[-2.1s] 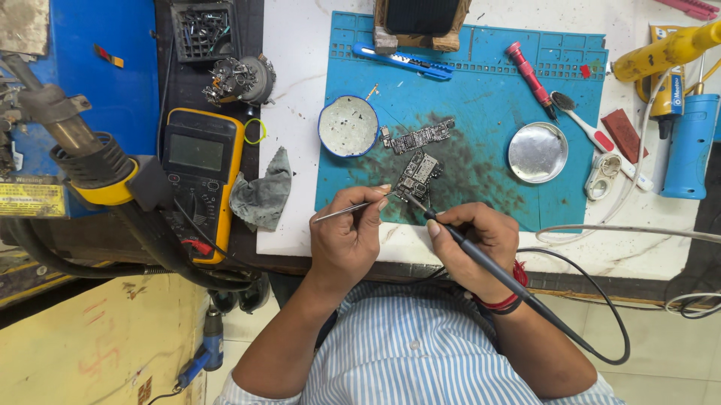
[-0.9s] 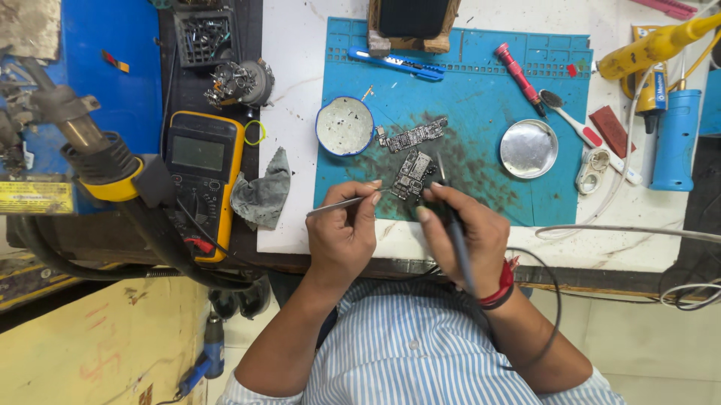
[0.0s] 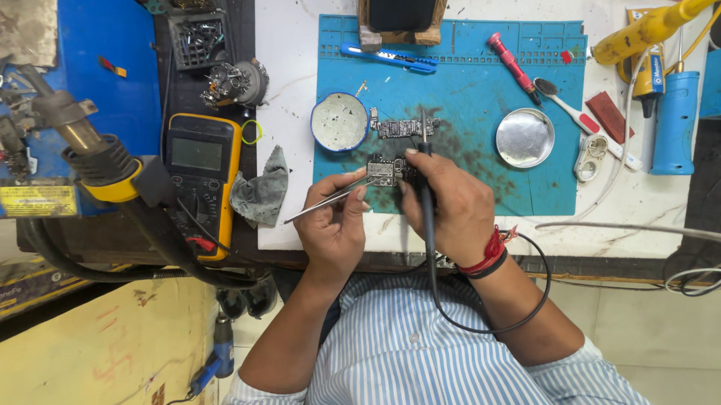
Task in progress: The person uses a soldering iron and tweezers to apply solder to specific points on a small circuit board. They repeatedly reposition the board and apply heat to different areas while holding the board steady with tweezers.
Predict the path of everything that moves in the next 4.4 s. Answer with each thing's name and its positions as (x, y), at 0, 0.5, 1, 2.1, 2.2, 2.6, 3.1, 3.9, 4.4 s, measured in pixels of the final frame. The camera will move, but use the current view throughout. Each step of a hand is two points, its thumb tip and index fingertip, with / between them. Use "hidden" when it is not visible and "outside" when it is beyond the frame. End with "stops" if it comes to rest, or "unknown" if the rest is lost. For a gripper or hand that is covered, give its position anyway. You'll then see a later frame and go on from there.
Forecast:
black soldering iron: (428, 207) (427, 202) (431, 202) (482, 242) stops
metal tweezers: (329, 201) (309, 167) (319, 163) (359, 193) (359, 195) (358, 195) (358, 195) (367, 197) (365, 194)
left hand: (361, 192)/(352, 177) (335, 152)/(327, 133) (343, 151)/(337, 136) (386, 183)/(385, 176) (387, 185)/(386, 178) (385, 187)/(383, 180) (385, 187)/(384, 181) (392, 188)/(391, 181) (389, 185)/(386, 178)
right hand: (406, 186)/(412, 152) (407, 179)/(411, 151) (407, 181)/(414, 152) (444, 211)/(455, 203) (443, 210)/(454, 203) (444, 214)/(455, 207) (447, 213)/(459, 208) (440, 211)/(448, 207) (441, 210)/(449, 206)

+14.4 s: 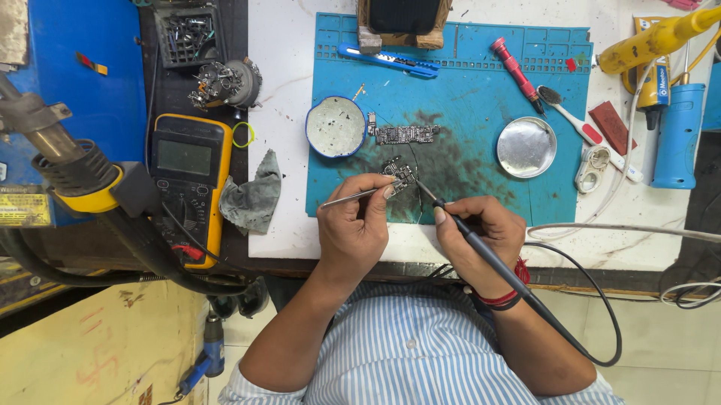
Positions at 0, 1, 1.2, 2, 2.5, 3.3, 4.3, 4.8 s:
black soldering iron: (481, 247) (478, 248) (478, 249) (479, 247) (493, 234) (485, 244) stops

